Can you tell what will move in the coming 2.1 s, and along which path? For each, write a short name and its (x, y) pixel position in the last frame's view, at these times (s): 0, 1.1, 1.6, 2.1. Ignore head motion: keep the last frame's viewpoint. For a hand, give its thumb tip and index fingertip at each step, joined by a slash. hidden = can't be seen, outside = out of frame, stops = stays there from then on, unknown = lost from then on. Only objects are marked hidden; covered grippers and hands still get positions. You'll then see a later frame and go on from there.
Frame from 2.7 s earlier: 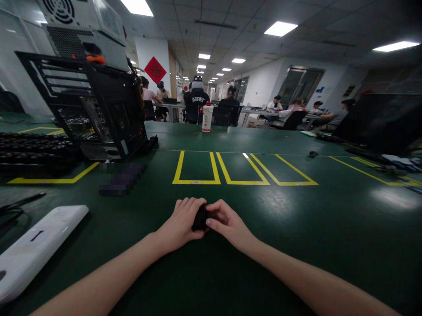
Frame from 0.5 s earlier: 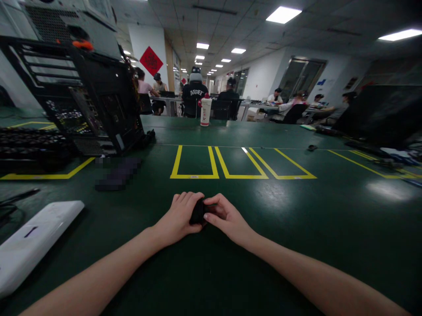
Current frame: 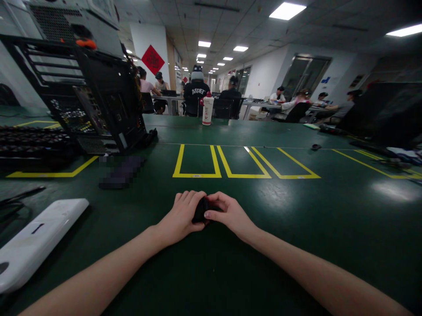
right hand: (206, 216)/(206, 203) (207, 216)/(203, 204) (207, 210)/(203, 202) (208, 206)/(205, 205)

